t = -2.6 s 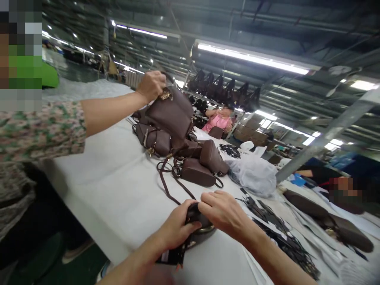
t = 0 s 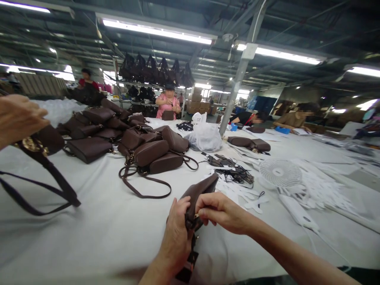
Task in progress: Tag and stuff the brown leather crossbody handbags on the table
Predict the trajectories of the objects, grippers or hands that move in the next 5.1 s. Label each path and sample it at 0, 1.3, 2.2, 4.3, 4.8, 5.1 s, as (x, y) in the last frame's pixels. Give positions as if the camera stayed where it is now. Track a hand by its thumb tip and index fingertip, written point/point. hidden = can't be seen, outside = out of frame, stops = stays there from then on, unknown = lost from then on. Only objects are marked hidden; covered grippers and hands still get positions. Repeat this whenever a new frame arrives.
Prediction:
brown leather crossbody handbag: (196, 204) (191, 211) (203, 218) hidden hidden hidden
left hand: (189, 222)/(190, 204) (173, 221)/(185, 202) (188, 215)/(190, 205) unknown
right hand: (202, 215)/(200, 220) (185, 212)/(187, 222) (186, 211)/(181, 207) unknown

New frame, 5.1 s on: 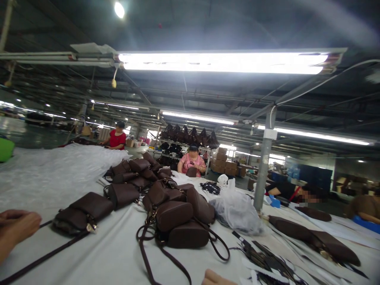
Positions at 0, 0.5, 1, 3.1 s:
brown leather crossbody handbag: hidden outside outside (299, 233)

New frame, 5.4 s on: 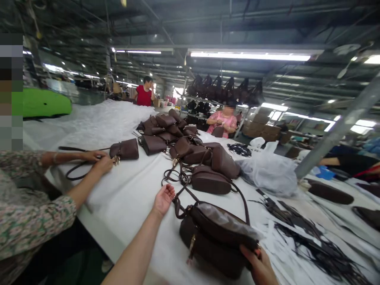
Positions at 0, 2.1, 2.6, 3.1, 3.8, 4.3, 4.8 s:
black hang tag with cord: hidden hidden (296, 208) (316, 198) outside (258, 264) (240, 240)
right hand: (241, 247)/(237, 244) (274, 212)/(276, 211) (305, 206)/(300, 199) (352, 190)/(334, 179) outside/(288, 266) unknown

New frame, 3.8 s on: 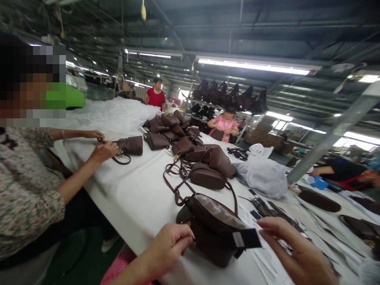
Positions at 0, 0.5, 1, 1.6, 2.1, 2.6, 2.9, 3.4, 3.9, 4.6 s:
brown leather crossbody handbag: (211, 230) (211, 230) (208, 218) (213, 224) (212, 219) (211, 218) (213, 220) (209, 209) (205, 203) (198, 209)
black hang tag with cord: (245, 238) (232, 221) (221, 205) (212, 188) (212, 172) hidden hidden hidden hidden hidden

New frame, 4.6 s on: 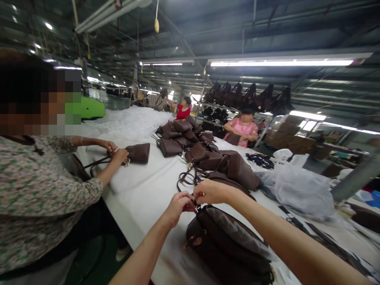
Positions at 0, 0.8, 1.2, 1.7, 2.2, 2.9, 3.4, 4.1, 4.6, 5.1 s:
left hand: (192, 204)/(194, 203) (192, 197)/(189, 196) (193, 197)/(189, 199) (192, 197)/(189, 198) (192, 196)/(190, 198) (193, 197)/(191, 198) (194, 196)/(191, 197) (193, 196)/(190, 199) (191, 198)/(188, 200) (190, 196)/(185, 197)
right hand: (202, 201)/(198, 204) (193, 200)/(195, 204) (194, 199)/(196, 203) (194, 199)/(198, 203) (195, 200)/(199, 203) (197, 198)/(197, 203) (196, 195)/(195, 200) (197, 194)/(196, 198) (198, 196)/(198, 199) (209, 200)/(204, 198)

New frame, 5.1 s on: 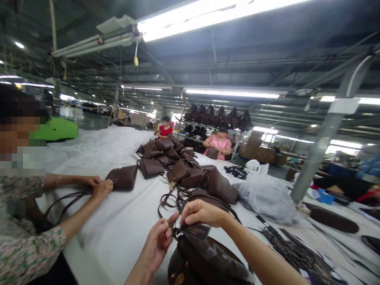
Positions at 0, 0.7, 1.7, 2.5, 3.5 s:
black hang tag with cord: (197, 232) (175, 215) (153, 219) (154, 233) outside
left hand: (170, 225)/(165, 227) (164, 226)/(167, 222) (152, 223)/(155, 220) (151, 225)/(155, 223) (168, 226)/(173, 243)
right hand: (187, 226)/(184, 224) (169, 212)/(172, 214) (159, 218)/(155, 218) (157, 226)/(154, 230) (191, 240)/(186, 220)

